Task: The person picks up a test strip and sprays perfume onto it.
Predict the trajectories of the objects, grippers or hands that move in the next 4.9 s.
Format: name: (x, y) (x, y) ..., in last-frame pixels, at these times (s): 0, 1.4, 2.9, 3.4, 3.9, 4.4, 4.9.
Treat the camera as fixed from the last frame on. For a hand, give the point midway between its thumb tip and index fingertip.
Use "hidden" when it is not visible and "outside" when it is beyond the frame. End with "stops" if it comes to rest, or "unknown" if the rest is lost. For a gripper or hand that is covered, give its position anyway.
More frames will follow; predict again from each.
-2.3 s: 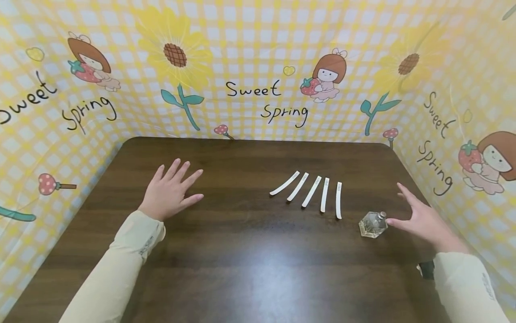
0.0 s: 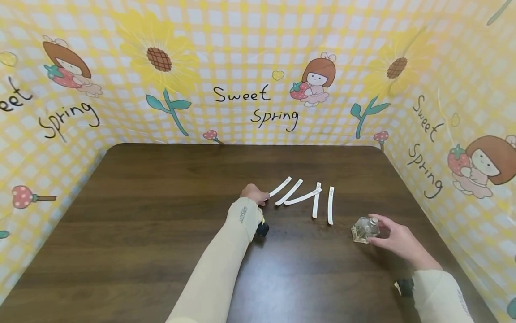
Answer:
clear glass perfume bottle: (365, 230) (364, 233) (308, 199) (296, 195) (287, 196) stops
white paper test strip: (280, 188) (271, 184) (213, 200) (214, 196) (219, 198) stops
left hand: (258, 199) (250, 199) (187, 213) (187, 209) (192, 213) stops
right hand: (357, 228) (355, 232) (300, 190) (291, 180) (278, 184) (269, 189) (268, 193)

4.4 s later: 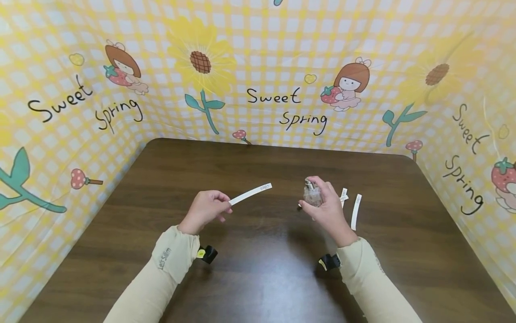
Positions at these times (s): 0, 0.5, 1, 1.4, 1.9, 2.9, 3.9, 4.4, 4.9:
clear glass perfume bottle: (312, 193) (310, 196) (310, 196) (318, 194) (328, 194) (345, 199) (353, 203) stops
white paper test strip: (250, 193) (252, 192) (250, 190) (255, 189) (257, 186) (254, 179) (246, 187) (247, 189) (249, 190)
left hand: (222, 205) (224, 204) (224, 204) (225, 203) (232, 201) (233, 194) (229, 198) (230, 202) (229, 195)
right hand: (295, 189) (294, 193) (296, 191) (303, 190) (314, 189) (329, 192) (337, 197) stops

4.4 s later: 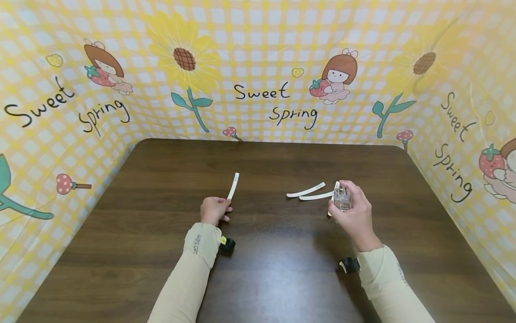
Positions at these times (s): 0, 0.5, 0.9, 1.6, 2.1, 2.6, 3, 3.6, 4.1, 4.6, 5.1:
clear glass perfume bottle: (342, 197) (343, 198) (349, 200) (367, 204) (377, 203) (378, 206) (377, 207) (380, 207) (377, 207) (369, 205) (358, 205)
white paper test strip: (306, 191) (306, 191) (306, 191) (306, 191) (306, 191) (308, 190) (308, 190) (307, 191) (301, 192) (291, 182) (278, 186)
left hand: (221, 201) (220, 194) (236, 185) (268, 185) (278, 187) (281, 194) (281, 197) (278, 198) (274, 194) (264, 183) (250, 186)
right hand: (327, 192) (328, 192) (333, 193) (350, 197) (361, 197) (362, 200) (361, 200) (363, 200) (361, 199) (354, 199) (342, 199)

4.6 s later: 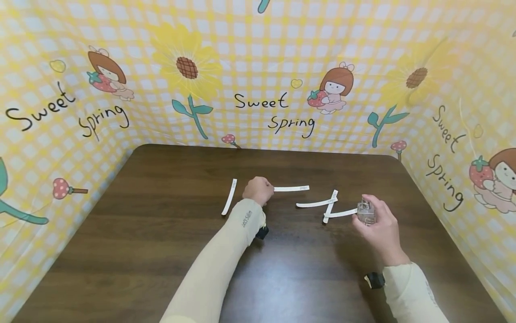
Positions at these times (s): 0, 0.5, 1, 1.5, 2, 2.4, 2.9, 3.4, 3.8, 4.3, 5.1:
clear glass perfume bottle: (365, 212) (355, 212) (340, 208) (317, 191) (308, 191) (307, 193) (297, 197) (300, 197) (303, 197) (308, 199) (313, 196)
white paper test strip: (290, 188) (277, 192) (255, 183) (237, 175) (247, 184) (249, 190) (255, 189) (254, 188) (253, 185) (243, 178) (244, 184)
left hand: (262, 190) (249, 192) (222, 183) (210, 191) (216, 200) (219, 205) (226, 202) (225, 202) (225, 201) (230, 202) (231, 203)
right hand: (351, 206) (339, 205) (324, 202) (301, 186) (295, 187) (294, 189) (286, 194) (288, 192) (291, 192) (294, 193) (301, 192)

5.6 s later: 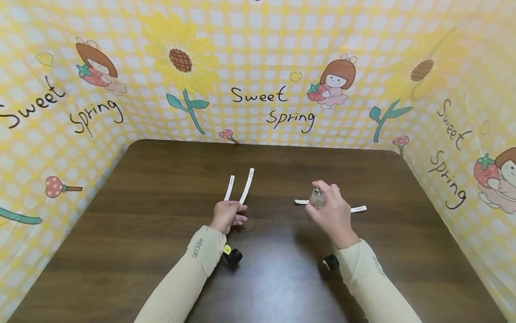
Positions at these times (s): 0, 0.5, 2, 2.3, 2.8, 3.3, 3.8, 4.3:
clear glass perfume bottle: (318, 197) (317, 199) (338, 195) (360, 201) (385, 216) (390, 220) (399, 228) (403, 230)
white paper test strip: (302, 202) (302, 202) (302, 202) (302, 202) (302, 202) (334, 195) (337, 201) (326, 202)
left hand: (233, 205) (231, 204) (266, 201) (274, 200) (281, 198) (290, 200) stops
right hand: (304, 192) (304, 193) (323, 191) (344, 196) (369, 209) (374, 214) (382, 219) (385, 221)

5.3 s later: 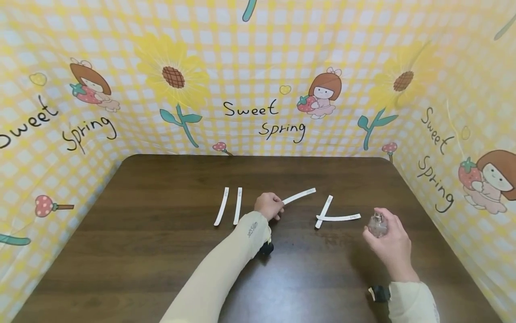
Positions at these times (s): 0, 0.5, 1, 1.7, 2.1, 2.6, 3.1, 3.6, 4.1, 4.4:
clear glass perfume bottle: (378, 224) (359, 225) (344, 214) (330, 204) (315, 204) (308, 202) (305, 202) (303, 209) (304, 215) (310, 214)
white paper test strip: (298, 196) (297, 206) (274, 199) (260, 203) (255, 204) (255, 197) (256, 199) (254, 198) (253, 196) (252, 194)
left hand: (273, 205) (272, 213) (249, 211) (235, 217) (228, 216) (228, 211) stops
right hand: (361, 218) (344, 218) (330, 209) (313, 200) (300, 200) (294, 198) (292, 198) (289, 205) (291, 210) (296, 210)

